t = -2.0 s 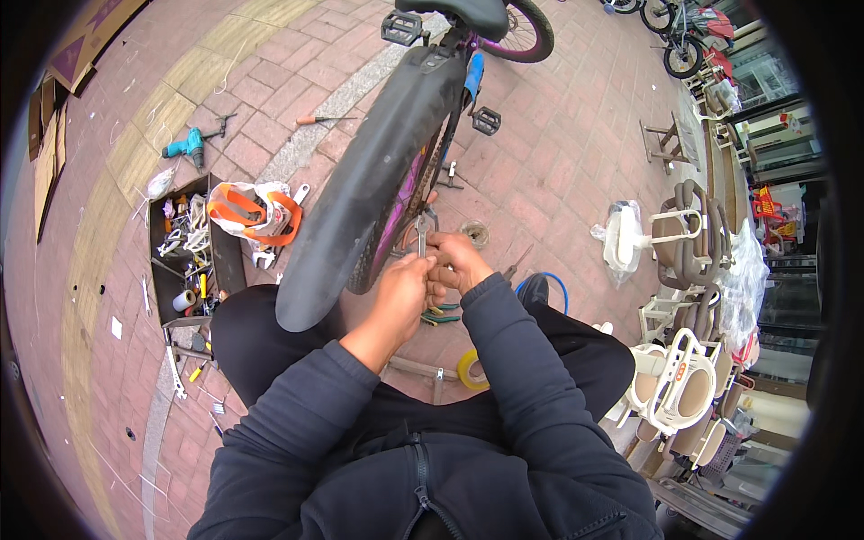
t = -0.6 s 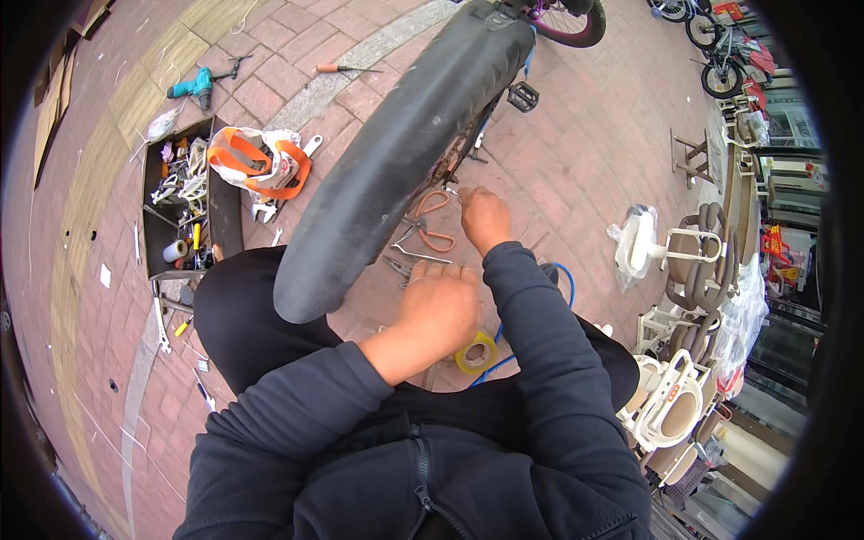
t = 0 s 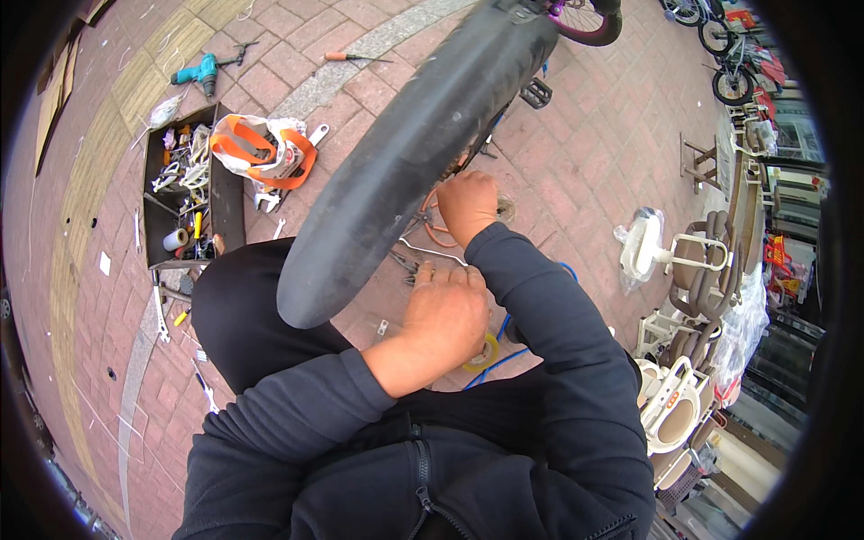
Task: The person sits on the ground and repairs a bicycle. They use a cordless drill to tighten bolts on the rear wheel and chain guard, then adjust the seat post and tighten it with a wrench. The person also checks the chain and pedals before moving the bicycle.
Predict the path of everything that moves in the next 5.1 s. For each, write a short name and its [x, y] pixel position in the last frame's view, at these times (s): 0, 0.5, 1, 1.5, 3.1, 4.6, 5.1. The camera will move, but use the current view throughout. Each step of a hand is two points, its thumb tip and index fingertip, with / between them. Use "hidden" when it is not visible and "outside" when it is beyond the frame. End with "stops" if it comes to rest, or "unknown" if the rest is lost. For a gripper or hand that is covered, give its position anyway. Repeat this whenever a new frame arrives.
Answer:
black, blue and purple bicycle: [493, 61] [493, 61] [499, 53] [502, 42] [487, 47] [487, 52] [503, 38]
small silver open-end wrench: [462, 190] [458, 192] [466, 188] [453, 188] [485, 150] [445, 196] [492, 130]
left hand: [469, 315]/[469, 273] [445, 277]/[435, 224] [420, 219]/[395, 168] [425, 214]/[406, 169] [382, 218]/[361, 162] [392, 220]/[370, 169] [377, 215]/[353, 160]
right hand: [459, 193]/[464, 193] [460, 197]/[462, 198] [478, 198]/[479, 198] [466, 191]/[469, 195] [460, 157]/[457, 161] [440, 208]/[439, 205] [461, 132]/[459, 137]

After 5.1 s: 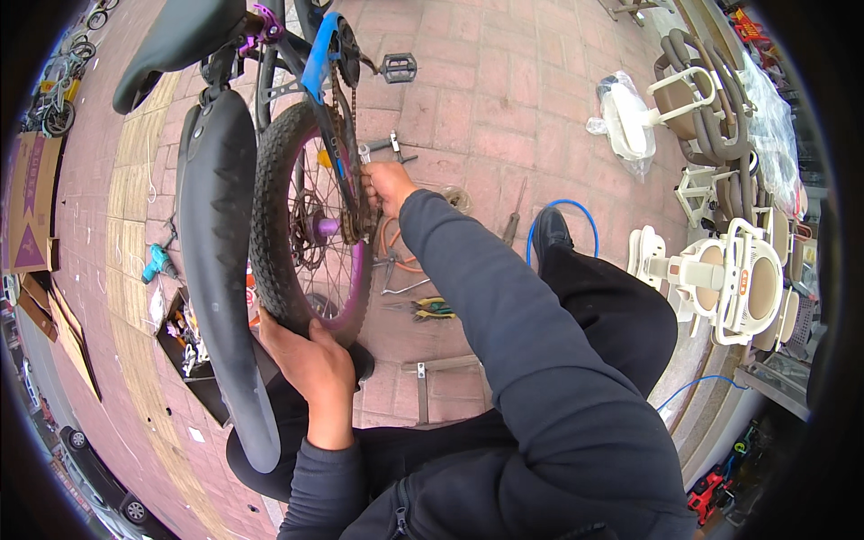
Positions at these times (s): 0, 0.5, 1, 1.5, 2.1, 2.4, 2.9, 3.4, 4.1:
small silver open-end wrench: [366, 159] [387, 182] [425, 262] stops
left hand: [312, 325]/[259, 306] [314, 326]/[262, 304] [314, 308]/[265, 294] [316, 297]/[267, 281] [327, 307]/[273, 292] [326, 311]/[270, 296] [316, 311]/[259, 296] stops
right hand: [360, 168]/[361, 175] [379, 186]/[378, 194] [429, 251]/[431, 249] [411, 183]/[410, 183] [348, 124]/[350, 127] [355, 156]/[355, 156] [365, 166]/[363, 165] [351, 175]/[357, 167] [414, 183]/[415, 176]

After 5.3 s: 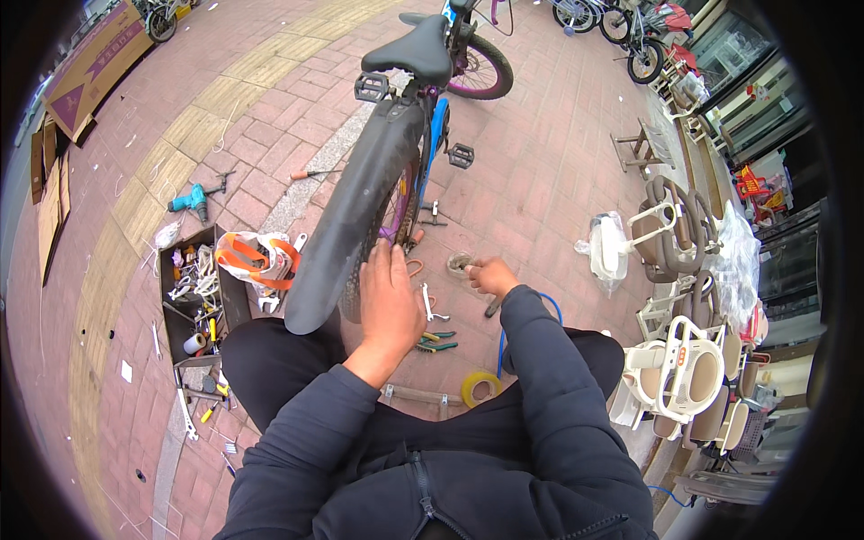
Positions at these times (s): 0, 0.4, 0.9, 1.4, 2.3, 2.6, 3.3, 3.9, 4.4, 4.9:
black, blue and purple bicycle: [412, 119] [425, 103] [428, 104] [470, 135] [436, 161] [431, 160] [464, 173] [487, 170] [474, 166] [470, 161]
left hand: [409, 287]/[391, 248] [410, 115]/[379, 81] [440, 92]/[393, 53] [454, 112]/[432, 58] [397, 89]/[372, 65] [400, 79]/[373, 54] [487, 112]/[451, 57] [492, 122]/[455, 58] [467, 113]/[422, 58] [471, 105]/[430, 43]
right hand: [466, 268]/[467, 271] [479, 110]/[478, 111] outside/[469, 3] [611, 57]/[611, 62] [496, 230]/[506, 216] [479, 234]/[490, 220] [470, 256]/[476, 251] [490, 224]/[461, 234] [550, 203]/[554, 206] [539, 199]/[555, 190]

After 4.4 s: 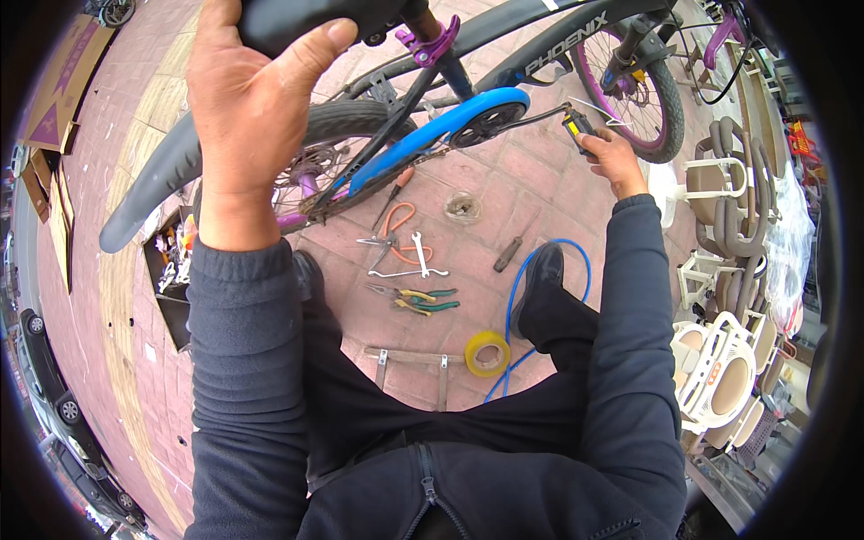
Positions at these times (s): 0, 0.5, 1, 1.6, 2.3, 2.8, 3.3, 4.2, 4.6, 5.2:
black, blue and purple bicycle: [456, 88] [448, 81] [451, 78] [454, 77] [442, 76] [397, 71] [368, 84] [363, 70] [374, 85] [362, 80]
long silver offset ring wrench: [408, 274] [408, 274] [408, 274] [408, 274] [408, 274] [408, 274] [408, 274] [408, 274] [408, 274] [416, 245]
left hand: [359, 24]/outside [352, 9]/outside outside [345, 5]/outside [334, 20]/outside [328, 20]/outside [318, 24]/outside [237, 19]/outside [350, 14]/outside [304, 31]/outside
right hand: [580, 134]/[587, 134] [565, 126]/[588, 112] [512, 171]/[530, 163] [497, 151]/[458, 162] [493, 182]/[499, 178] [472, 209]/[484, 204] [437, 299]/[444, 296] [407, 184]/[397, 172] [451, 276]/[451, 273] [405, 243]/[414, 241]

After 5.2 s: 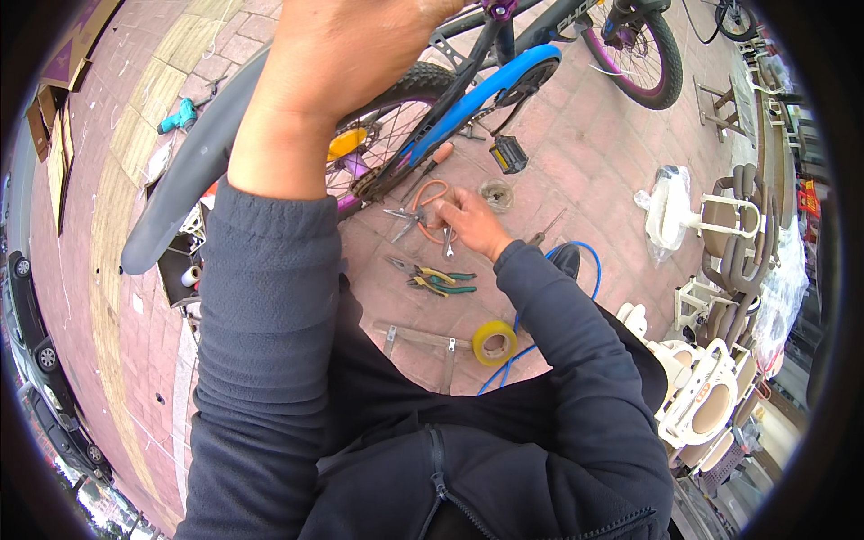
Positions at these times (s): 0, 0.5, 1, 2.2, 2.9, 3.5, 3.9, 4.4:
black, blue and purple bicycle: [502, 51] [490, 50] [484, 46] [497, 45] [538, 36] [517, 32] [515, 30] [506, 33]
long silver offset ring wrench: [447, 224] [398, 216] [437, 200] [368, 231] [389, 207] [400, 215] [344, 242] [331, 260]
right hand: [439, 220]/[446, 220] [388, 221]/[390, 206] [390, 206]/[394, 195] [346, 232]/[345, 244] [376, 204]/[372, 219] [401, 228]/[407, 220] [302, 258]/[304, 273] [309, 266]/[324, 261]

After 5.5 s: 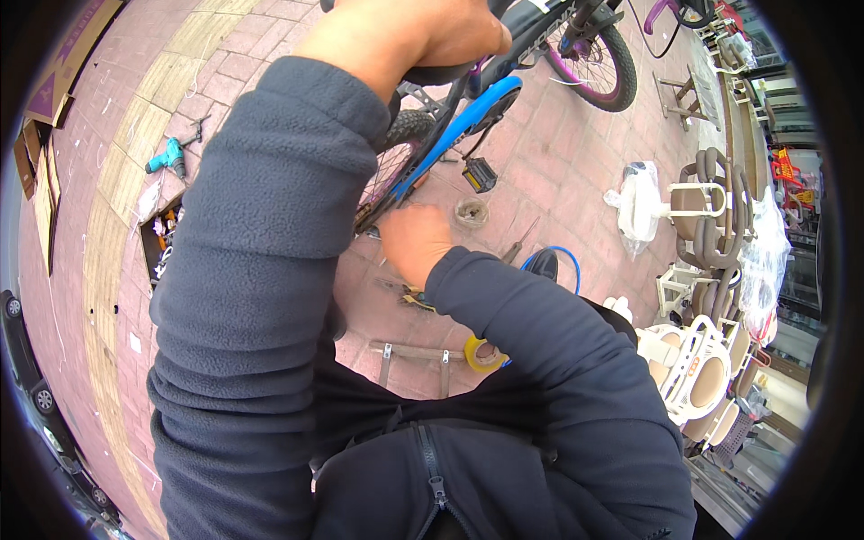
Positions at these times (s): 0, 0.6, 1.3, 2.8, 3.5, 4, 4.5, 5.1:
black, blue and purple bicycle: [475, 84] [476, 91] [489, 80] [478, 89] [516, 73] [511, 6] outside outside
long silver offset ring wrench: [378, 232] [409, 234] [464, 324] hidden hidden hidden hidden hidden
left hand: [495, 24]/[446, 13] [506, 46]/[460, 11] [471, 28]/outside [440, 183]/[425, 183] [511, 146]/[505, 154] outside outside outside
right hand: [397, 235]/[401, 238] [435, 212]/[442, 200] [567, 53]/[553, 40] [731, 107]/[733, 104] [724, 165]/[729, 165] [703, 186]/[705, 189] [623, 149]/[628, 164] outside

